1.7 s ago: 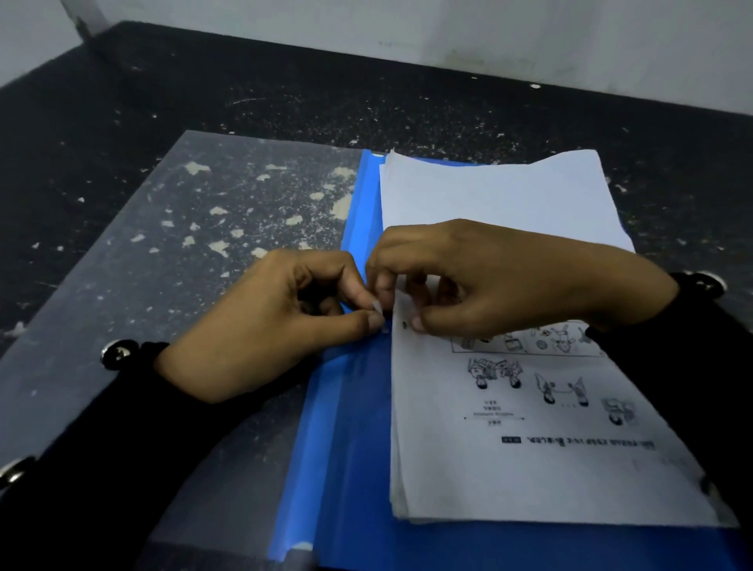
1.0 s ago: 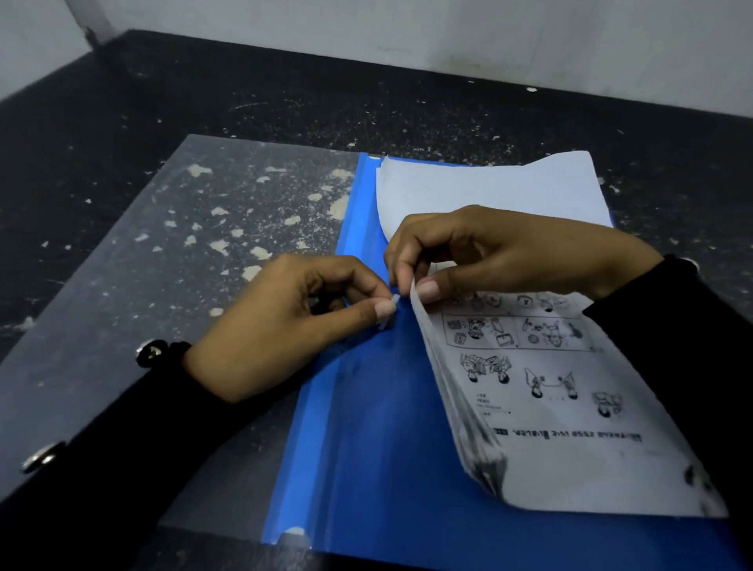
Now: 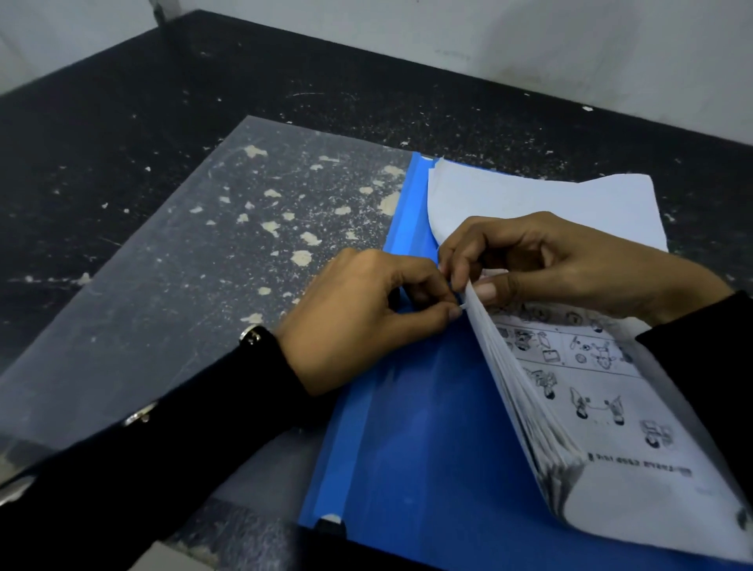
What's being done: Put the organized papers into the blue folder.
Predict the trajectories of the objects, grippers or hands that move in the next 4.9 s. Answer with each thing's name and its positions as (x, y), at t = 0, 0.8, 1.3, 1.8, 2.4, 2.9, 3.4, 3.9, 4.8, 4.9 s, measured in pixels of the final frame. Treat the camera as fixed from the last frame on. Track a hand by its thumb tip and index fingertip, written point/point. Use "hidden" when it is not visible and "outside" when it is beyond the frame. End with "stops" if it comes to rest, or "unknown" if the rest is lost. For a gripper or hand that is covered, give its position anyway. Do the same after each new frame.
stack of printed white papers: (559, 330) (580, 344) (587, 357) (585, 363) (571, 357) (577, 365) (577, 350) (575, 350) (571, 353) (569, 353)
left hand: (455, 312)/(450, 316) (452, 309)/(449, 307) (456, 309)/(455, 305) (467, 308)/(455, 309) (463, 310)/(452, 314) (466, 307)/(457, 307) (462, 290)/(454, 313) (466, 310)/(456, 321) (456, 311)/(447, 298) (457, 313)/(447, 299)
right hand: (472, 293)/(457, 287) (472, 302)/(469, 293) (447, 301)/(470, 299) (461, 309)/(470, 308) (481, 306)/(473, 305) (467, 286)/(455, 303) (479, 295)/(467, 312) (487, 296)/(472, 308) (492, 295)/(468, 298) (493, 294)/(466, 296)

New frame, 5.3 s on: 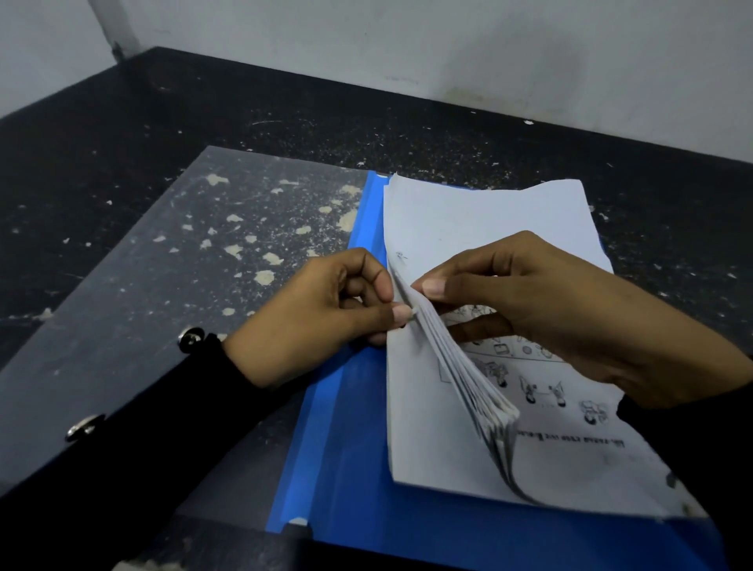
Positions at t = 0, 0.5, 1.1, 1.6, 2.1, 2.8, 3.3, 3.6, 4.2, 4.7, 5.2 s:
left hand: (406, 319)/(389, 303) (414, 293)/(403, 293) (409, 296)/(409, 297) (407, 323)/(414, 315) (434, 301)/(415, 313) (426, 322)/(411, 319) (409, 308)/(398, 314) (404, 302)/(409, 316) (407, 319)/(400, 300) (407, 321)/(389, 305) (406, 323)/(404, 319)
right hand: (427, 291)/(408, 308) (427, 310)/(418, 302) (419, 307)/(419, 304) (430, 309)/(417, 308) (438, 308)/(420, 306) (415, 303)/(419, 306) (429, 294)/(416, 296) (426, 296)/(415, 307) (426, 303)/(427, 315) (428, 297)/(424, 308) (426, 294)/(422, 306)

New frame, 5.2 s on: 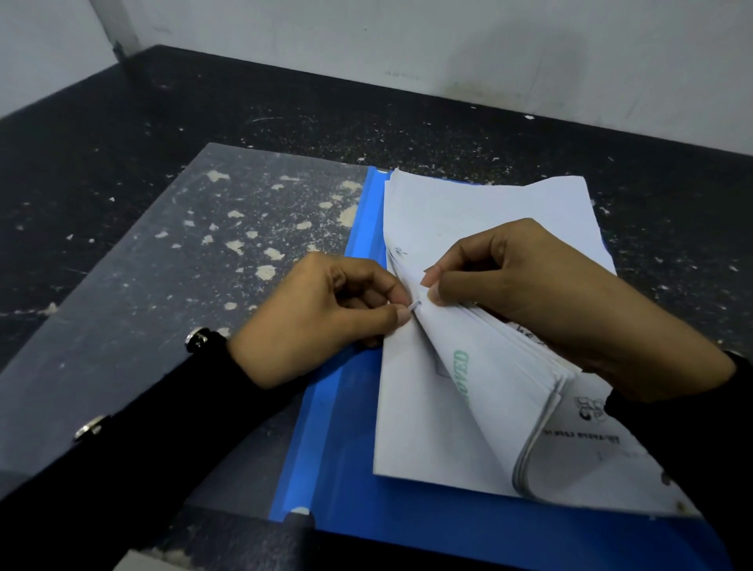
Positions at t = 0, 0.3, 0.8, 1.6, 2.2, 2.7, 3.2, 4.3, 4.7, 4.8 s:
left hand: (406, 316)/(404, 312) (406, 317)/(405, 318) (409, 317)/(407, 316) (413, 322)/(407, 318) (402, 295)/(403, 316) (415, 299)/(409, 317) (418, 289)/(405, 318) (405, 290)/(402, 270) (402, 287)/(414, 265) (402, 288)/(418, 264)
right hand: (426, 287)/(422, 299) (426, 286)/(424, 298) (429, 287)/(427, 298) (428, 289)/(425, 297) (426, 283)/(420, 300) (409, 299)/(416, 302) (424, 291)/(421, 302) (430, 279)/(421, 227) (427, 278)/(423, 248) (431, 277)/(424, 250)

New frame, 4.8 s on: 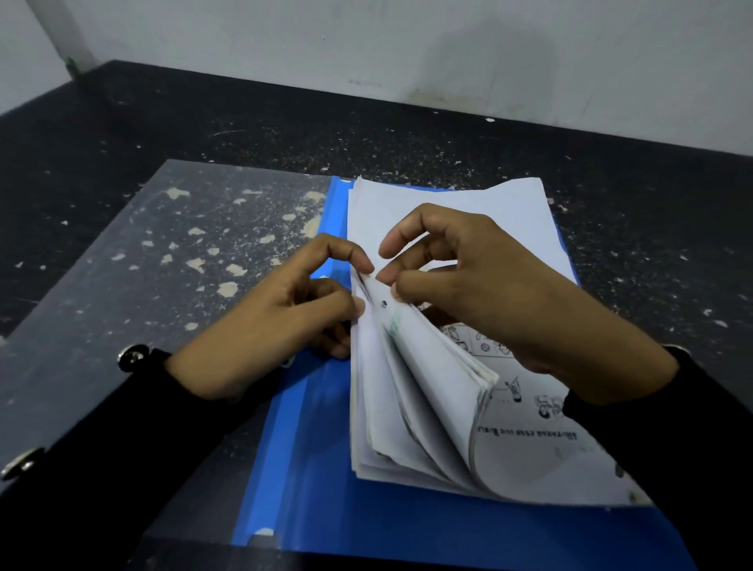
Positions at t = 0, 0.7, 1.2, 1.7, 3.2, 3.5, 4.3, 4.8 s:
left hand: (362, 298)/(377, 273) (362, 302)/(382, 314) (376, 306)/(375, 298) (365, 310)/(370, 275) (371, 313)/(353, 291) (370, 315)/(354, 291) (374, 320)/(348, 288) (358, 309)/(353, 288)
right hand: (389, 286)/(380, 260) (394, 281)/(387, 258) (361, 297)/(369, 301) (389, 306)/(373, 299) (385, 302)/(379, 256) (387, 302)/(379, 249) (383, 290)/(371, 246) (369, 316)/(366, 267)

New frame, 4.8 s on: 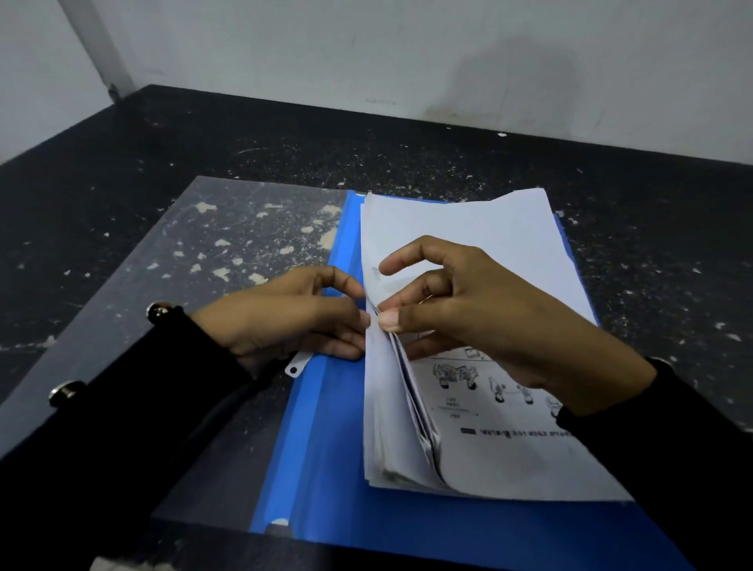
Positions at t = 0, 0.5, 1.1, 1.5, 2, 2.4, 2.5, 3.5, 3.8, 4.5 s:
white plastic fastener bar: (306, 353) (306, 353) hidden hidden hidden (290, 337) (290, 342) (348, 301) (347, 300) (352, 306)
left hand: (369, 317)/(365, 297) (375, 324)/(370, 294) (381, 351)/(365, 302) (372, 349)/(354, 303) (363, 349)/(340, 323) (307, 313)/(287, 300) (309, 320)/(292, 302) (356, 279)/(355, 282) (355, 280)/(354, 281) (365, 288)/(356, 289)
right hand: (380, 323)/(377, 277) (392, 313)/(381, 279) (383, 335)/(376, 307) (382, 324)/(371, 304) (371, 347)/(361, 318) (390, 285)/(382, 275) (375, 281)/(373, 267) (370, 265)/(370, 267) (371, 264)/(369, 266) (385, 268)/(377, 259)

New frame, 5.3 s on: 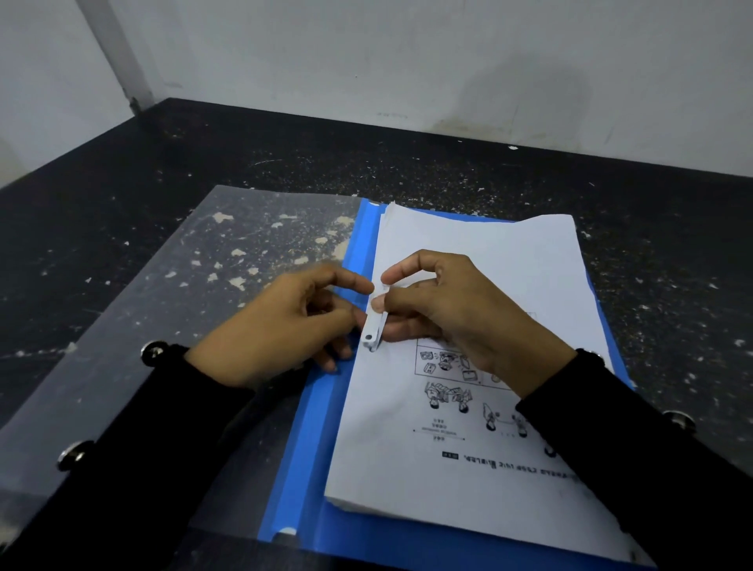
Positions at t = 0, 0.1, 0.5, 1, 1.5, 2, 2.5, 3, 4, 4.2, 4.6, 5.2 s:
left hand: (351, 320)/(372, 289) (365, 346)/(372, 291) (384, 347)/(366, 293) (382, 349)/(354, 321) (388, 361)/(379, 317) (392, 326)/(362, 309) (384, 337)/(383, 331) (386, 340)/(385, 329) (386, 347)/(364, 338) (385, 347)/(362, 338) (375, 309)/(380, 291) (365, 310)/(373, 305)
right hand: (374, 306)/(381, 285) (376, 304)/(382, 285) (377, 301)/(383, 282) (380, 305)/(384, 285) (381, 315)/(393, 288) (391, 292)/(393, 276) (393, 306)/(397, 293) (393, 316)/(386, 314) (393, 331)/(389, 331) (392, 332)/(386, 331) (416, 279)/(392, 264) (411, 290)/(387, 286)

